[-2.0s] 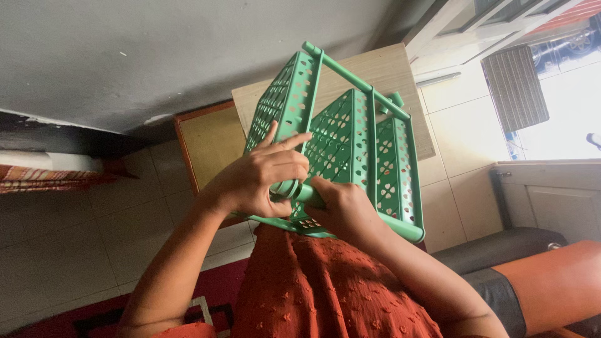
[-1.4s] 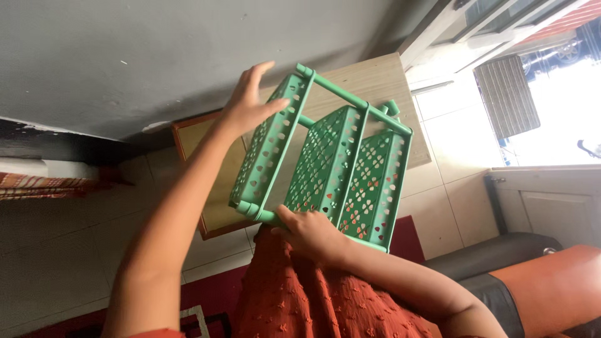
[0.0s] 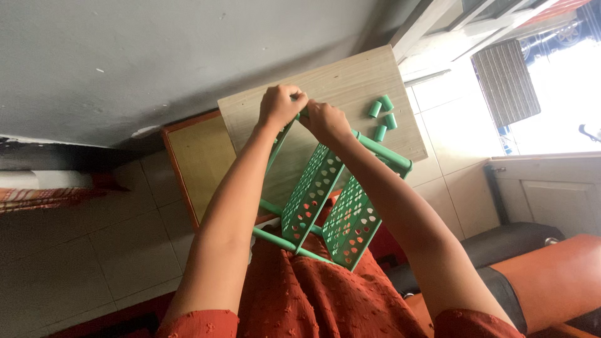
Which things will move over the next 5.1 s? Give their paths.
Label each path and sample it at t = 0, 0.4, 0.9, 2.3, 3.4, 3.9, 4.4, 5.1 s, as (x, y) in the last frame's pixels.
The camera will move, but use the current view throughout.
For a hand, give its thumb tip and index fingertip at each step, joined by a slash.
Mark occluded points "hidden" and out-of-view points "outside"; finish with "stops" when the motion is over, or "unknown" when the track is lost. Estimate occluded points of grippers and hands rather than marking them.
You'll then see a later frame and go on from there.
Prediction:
green plastic tiered rack: (332, 204) (331, 196) (330, 195) (332, 197) (356, 157) (350, 177) (347, 177) (340, 180)
green perforated plastic tray: (277, 150) (261, 157) (241, 165) (272, 138) (273, 95) (265, 131) (276, 133) (248, 138)
long green plastic tube: (270, 207) (273, 201) hidden (265, 207) (299, 126) (305, 136) (308, 128) (310, 130)
long green plastic tube: (274, 239) (275, 231) (276, 232) (270, 239) (267, 186) hidden hidden (285, 189)
left hand: (305, 95)/(302, 97) (304, 111)/(304, 88) (300, 101)/(302, 89) (279, 98)/(285, 87) (270, 129)/(264, 117) (249, 123)/(254, 97) (303, 75)/(299, 75) (298, 80)/(297, 79)
right hand: (297, 117)/(311, 111) (308, 109)/(319, 102) (307, 107)/(316, 98) (301, 111)/(311, 109) (340, 201)/(348, 198) (327, 231)/(331, 218) (330, 165)/(336, 153) (302, 94)/(307, 91)

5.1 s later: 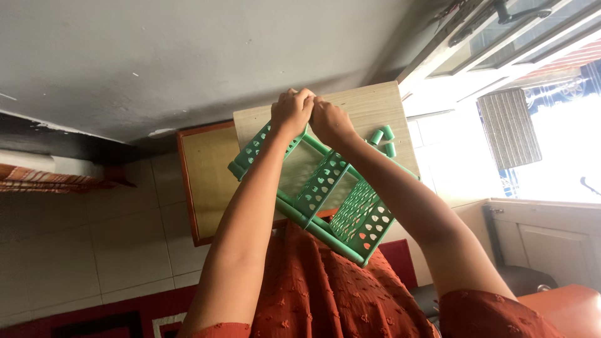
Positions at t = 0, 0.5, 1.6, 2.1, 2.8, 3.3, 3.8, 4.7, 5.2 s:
green plastic tiered rack: (340, 195) (340, 197) (337, 202) (343, 203) (341, 196) (352, 177) (354, 185) (353, 188) (341, 193)
green perforated plastic tray: (258, 146) (259, 148) (260, 146) (269, 137) (271, 141) (289, 112) (292, 127) (278, 137) (273, 141)
long green plastic tube: (316, 146) (316, 145) (317, 147) (314, 139) (312, 139) (347, 90) (354, 102) (342, 108) (344, 122)
long green plastic tube: (286, 198) (284, 199) (284, 199) (280, 191) (278, 190) (299, 167) (323, 141) (327, 129) (324, 130)
left hand: (312, 98)/(310, 97) (310, 92)/(307, 90) (306, 108)/(310, 102) (278, 88)/(284, 79) (284, 101)/(288, 90) (279, 111)/(280, 98) (267, 170)/(268, 154) (314, 97)/(316, 81) (320, 94)/(314, 96)
right hand: (313, 111)/(318, 109) (308, 112)/(319, 110) (309, 110)/(321, 113) (308, 121)/(305, 105) (339, 150)/(346, 124) (370, 195)/(379, 192) (336, 234)/(346, 230) (344, 211)/(347, 201) (316, 106)/(322, 102)

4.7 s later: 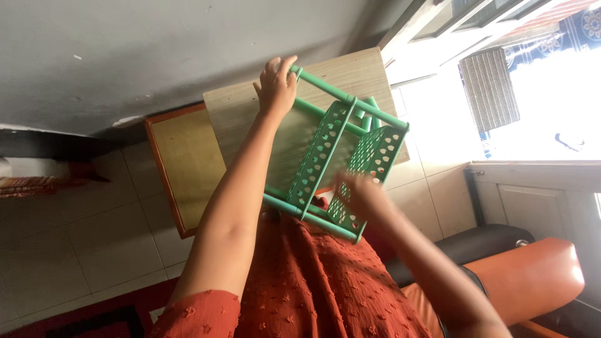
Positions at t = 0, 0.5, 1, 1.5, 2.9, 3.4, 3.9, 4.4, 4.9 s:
green plastic tiered rack: (343, 169) (330, 181) (338, 184) (335, 181) (330, 152) stops
green perforated plastic tray: (259, 121) (254, 126) (258, 130) (262, 129) (242, 66) (277, 90) (237, 121) (159, 185) (163, 196)
long green plastic tube: (324, 85) (327, 98) (330, 98) (326, 90) hidden hidden (315, 69) stops
long green plastic tube: (310, 108) (308, 113) (312, 110) (308, 106) hidden hidden hidden (298, 97) (298, 97)
left hand: (294, 75)/(294, 57) (300, 70)/(293, 74) (272, 63)/(272, 71) (271, 85)/(257, 75) outside (224, 103)/(219, 83) (181, 152)/(182, 139) (106, 232)/(116, 221) (120, 224)/(129, 218)
right hand: (335, 192)/(336, 182) (296, 84)/(302, 80) (306, 87)/(317, 82) (305, 88)/(313, 80) (308, 72)/(304, 67) (333, 105)/(333, 104) (302, 139)/(299, 125) (223, 190)/(220, 172) (205, 199)/(205, 191)

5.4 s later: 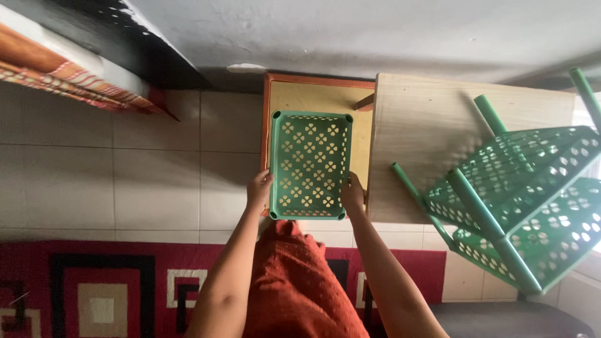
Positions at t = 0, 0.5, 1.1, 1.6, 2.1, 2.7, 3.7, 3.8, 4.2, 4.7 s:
green plastic tiered rack: (521, 202) (521, 202) (521, 202) (521, 202) (521, 202) (521, 202) (532, 198) (536, 201) (568, 204) (565, 197)
long green plastic tube: (587, 96) (587, 96) (587, 96) (587, 96) (587, 96) (587, 96) outside outside outside outside
long green plastic tube: (490, 115) (490, 115) (490, 115) (490, 115) (490, 115) (490, 115) (511, 113) (515, 116) (594, 116) outside
left hand: (274, 172)/(271, 167) (275, 167)/(271, 164) (275, 170)/(270, 166) (267, 162)/(256, 156) (256, 192)/(270, 129) (452, 210)/(463, 93) (593, 185)/outside outside outside outside
right hand: (342, 179)/(343, 170) (335, 166)/(336, 162) (333, 172)/(334, 169) (333, 176)/(347, 170) (446, 219)/(417, 174) outside outside outside outside outside

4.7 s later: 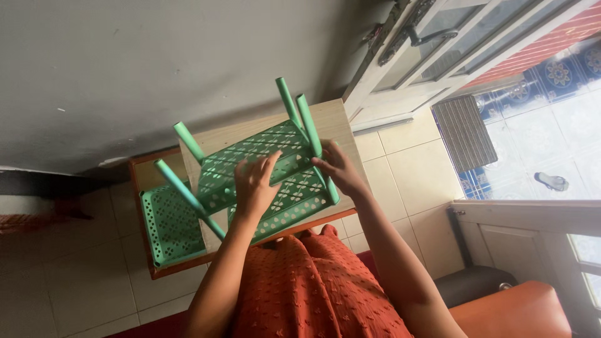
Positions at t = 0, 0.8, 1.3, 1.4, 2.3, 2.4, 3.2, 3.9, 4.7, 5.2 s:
green plastic tiered rack: (265, 177) (248, 176) (245, 178) (244, 178) (243, 177) (244, 176) (247, 176) (252, 188) (245, 189) (245, 191)
long green plastic tube: (309, 125) (320, 173) (321, 176) (320, 174) (359, 167) (357, 170) (347, 157) stops
long green plastic tube: (286, 100) (273, 108) (269, 112) (268, 112) (264, 110) (263, 111) (264, 118) (289, 137) (291, 134) (321, 90)
left hand: (280, 180)/(277, 151) (293, 198)/(287, 174) (307, 193)/(310, 157) (309, 190)/(308, 159) (311, 189)/(304, 159) (312, 188)/(305, 160) (320, 183)/(311, 161) (321, 187)/(303, 165) (298, 155)/(276, 136) (293, 145)/(279, 134)
right hand: (313, 160)/(313, 144) (312, 183)/(315, 168) (311, 183)/(316, 167) (309, 179)/(316, 169) (355, 165)/(356, 160) (353, 172)/(359, 166) (351, 162)/(354, 161) (305, 145)/(310, 123) (275, 122)/(281, 128) (315, 80)/(314, 87)

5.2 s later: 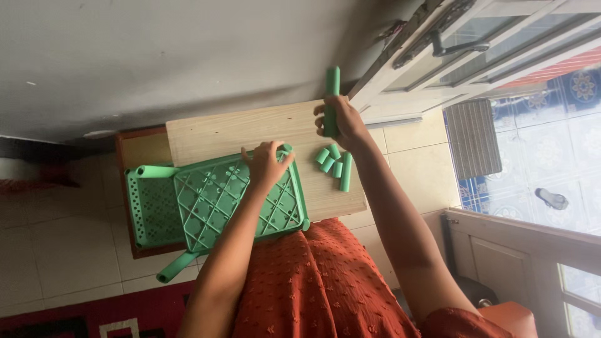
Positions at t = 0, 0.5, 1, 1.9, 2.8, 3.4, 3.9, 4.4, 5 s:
green plastic tiered rack: (237, 199) (240, 199) (240, 199) (240, 199) (240, 199) (240, 202) (243, 183) (248, 163) (243, 172)
long green plastic tube: (332, 101) (361, 137) (350, 122) (345, 127) stops
left hand: (294, 154)/(281, 141) (349, 145)/(348, 137) (348, 124)/(348, 119) (331, 95)/(345, 96) (144, 180)/(203, 144) (186, 167)/(228, 160) (230, 155)/(234, 150) (232, 168)/(230, 145) (230, 202)/(227, 175)
right hand: (326, 93)/(324, 99) (360, 139)/(355, 134) (351, 121)/(349, 117) (402, 118)/(377, 106) (293, 185)/(287, 161) (251, 224)/(277, 199) (262, 189)/(281, 163) (276, 189)/(298, 173) (276, 182)/(284, 159)

